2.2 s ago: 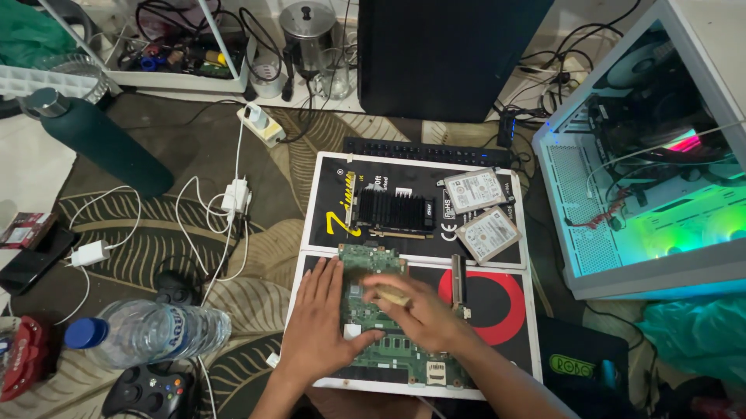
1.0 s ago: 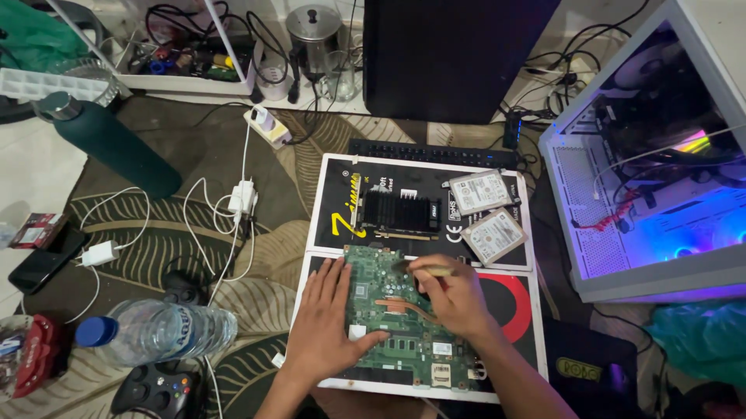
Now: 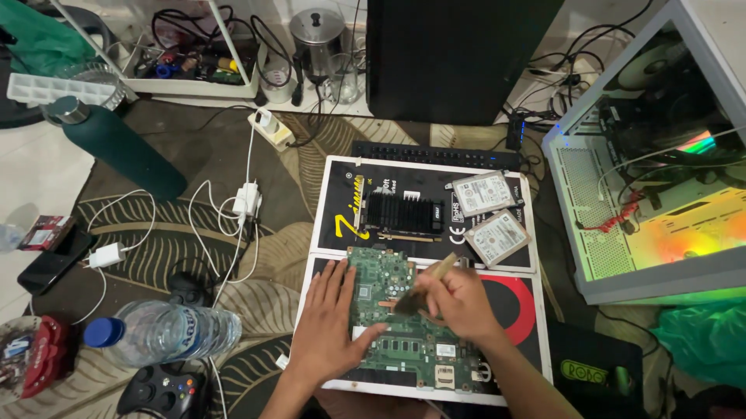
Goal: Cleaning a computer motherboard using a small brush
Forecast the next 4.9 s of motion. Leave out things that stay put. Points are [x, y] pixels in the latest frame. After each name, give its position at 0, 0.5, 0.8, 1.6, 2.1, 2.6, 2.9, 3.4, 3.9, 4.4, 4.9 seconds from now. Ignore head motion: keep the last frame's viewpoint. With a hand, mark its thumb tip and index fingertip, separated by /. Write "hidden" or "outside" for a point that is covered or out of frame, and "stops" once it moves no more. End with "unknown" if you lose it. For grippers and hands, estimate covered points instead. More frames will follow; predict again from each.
small wooden-handled brush: [425, 286] [399, 317] [389, 311] [392, 320] [395, 315] [422, 293] [433, 281] [437, 288] [452, 284] [446, 285] [463, 270]
left hand: [386, 324]/[354, 268] [360, 306]/[354, 270] [341, 321]/[350, 267] [378, 324]/[356, 267] [369, 314]/[362, 275] [354, 314]/[358, 275] [349, 316]/[360, 275] [385, 329]/[358, 272] [382, 327]/[358, 272] [389, 333]/[355, 270] [390, 333]/[355, 271]
right hand: [424, 275]/[421, 297] [392, 315]/[390, 328] [384, 316]/[372, 312] [384, 326]/[375, 325] [390, 312]/[399, 331] [413, 294]/[412, 310] [428, 276]/[432, 299] [427, 289]/[441, 309] [439, 284]/[455, 307] [433, 287]/[450, 310] [450, 271]/[463, 294]

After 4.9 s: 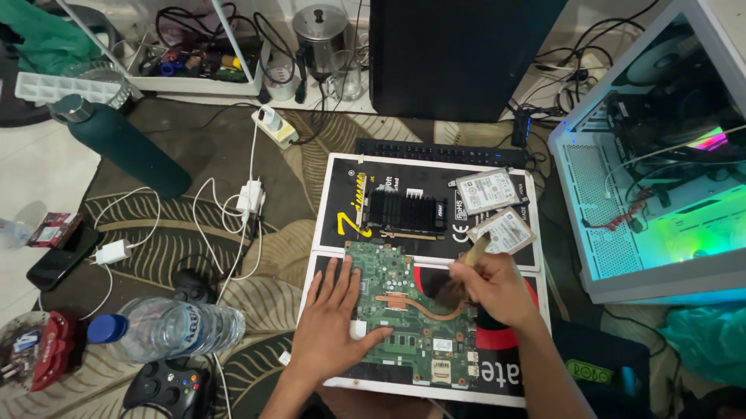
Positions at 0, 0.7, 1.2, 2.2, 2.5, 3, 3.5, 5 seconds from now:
small wooden-handled brush: [465, 267] [466, 264] [460, 269] [480, 288] [475, 320] [475, 316] [491, 266] [498, 250]
right hand: [452, 268]/[465, 291] [460, 265]/[466, 286] [448, 269]/[455, 288] [471, 294]/[492, 318] [464, 334]/[484, 349] [463, 339]/[485, 351] [482, 261]/[480, 279] [493, 242]/[490, 262]

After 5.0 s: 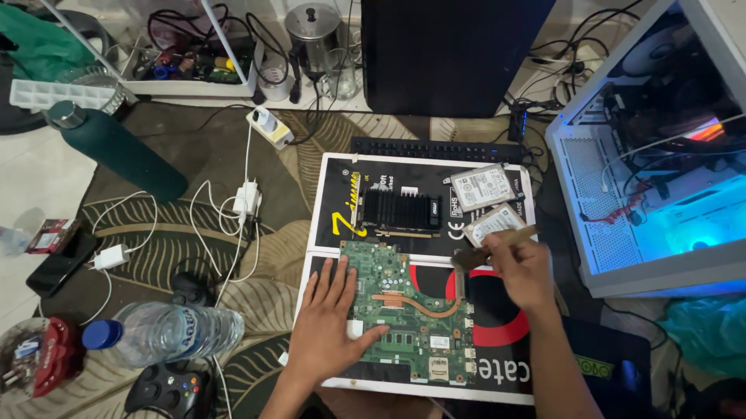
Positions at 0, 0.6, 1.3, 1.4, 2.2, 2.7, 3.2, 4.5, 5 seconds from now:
right hand: [489, 239]/[487, 259] [482, 246]/[474, 250] [485, 240]/[483, 262] [479, 243]/[473, 249] [485, 243]/[480, 250] [486, 243]/[480, 250] [481, 245]/[484, 268] [474, 242]/[467, 241] [465, 248]/[459, 245]

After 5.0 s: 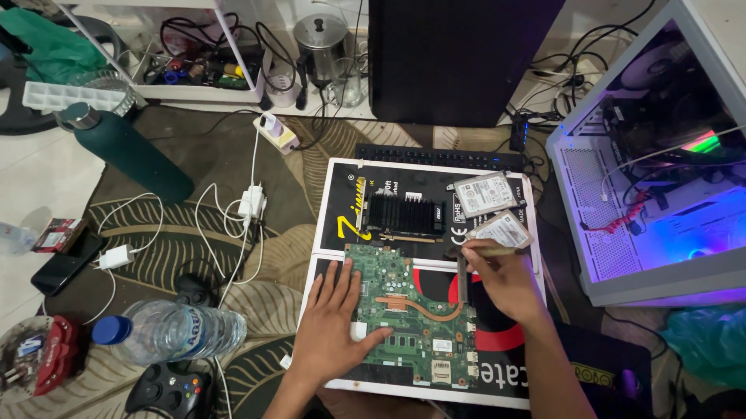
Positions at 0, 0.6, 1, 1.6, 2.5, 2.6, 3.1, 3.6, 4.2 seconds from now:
small wooden-handled brush: [486, 251] [486, 254] [488, 257] [466, 282] [464, 273] [458, 276] [453, 282] [450, 288] [446, 293]
right hand: [468, 253]/[461, 251] [470, 257]/[466, 259] [470, 257]/[465, 260] [448, 295]/[481, 303] [448, 281]/[449, 295] [441, 286]/[446, 294] [433, 289]/[427, 288] [434, 299]/[435, 308] [431, 304]/[431, 313]

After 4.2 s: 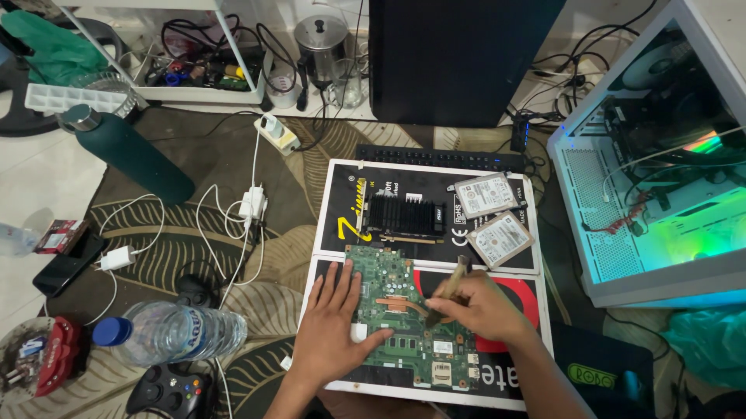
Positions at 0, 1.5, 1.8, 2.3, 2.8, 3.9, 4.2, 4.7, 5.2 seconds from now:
small wooden-handled brush: [446, 294] [484, 254] [490, 253] [494, 250] [484, 260] [434, 283] [431, 283] [431, 276] [425, 277]
right hand: [432, 305]/[431, 314] [466, 258]/[463, 263] [471, 251]/[470, 260] [479, 248]/[475, 246] [462, 264]/[461, 271] [414, 286]/[408, 278] [413, 285]/[406, 280] [416, 282]/[410, 269] [422, 280]/[409, 277]

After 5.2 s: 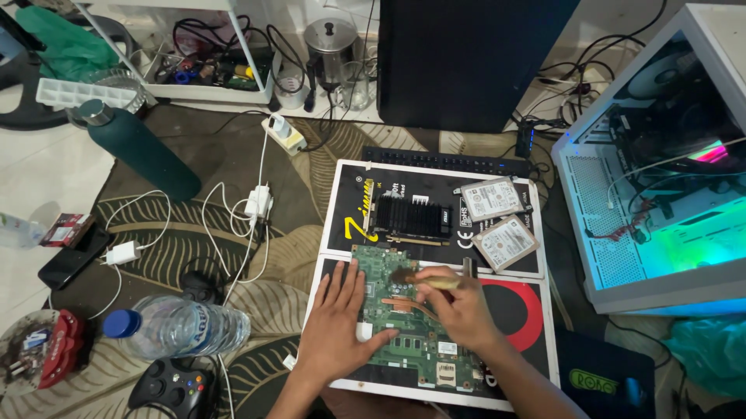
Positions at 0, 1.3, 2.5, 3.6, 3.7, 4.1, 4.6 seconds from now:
small wooden-handled brush: [430, 279] [397, 280] [420, 267] [441, 265] [440, 261] [428, 274] [425, 281]
right hand: [427, 282]/[415, 278] [397, 294]/[385, 272] [417, 276]/[410, 262] [439, 265]/[431, 265] [435, 265]/[428, 258] [428, 277]/[420, 275] [423, 284]/[415, 281]

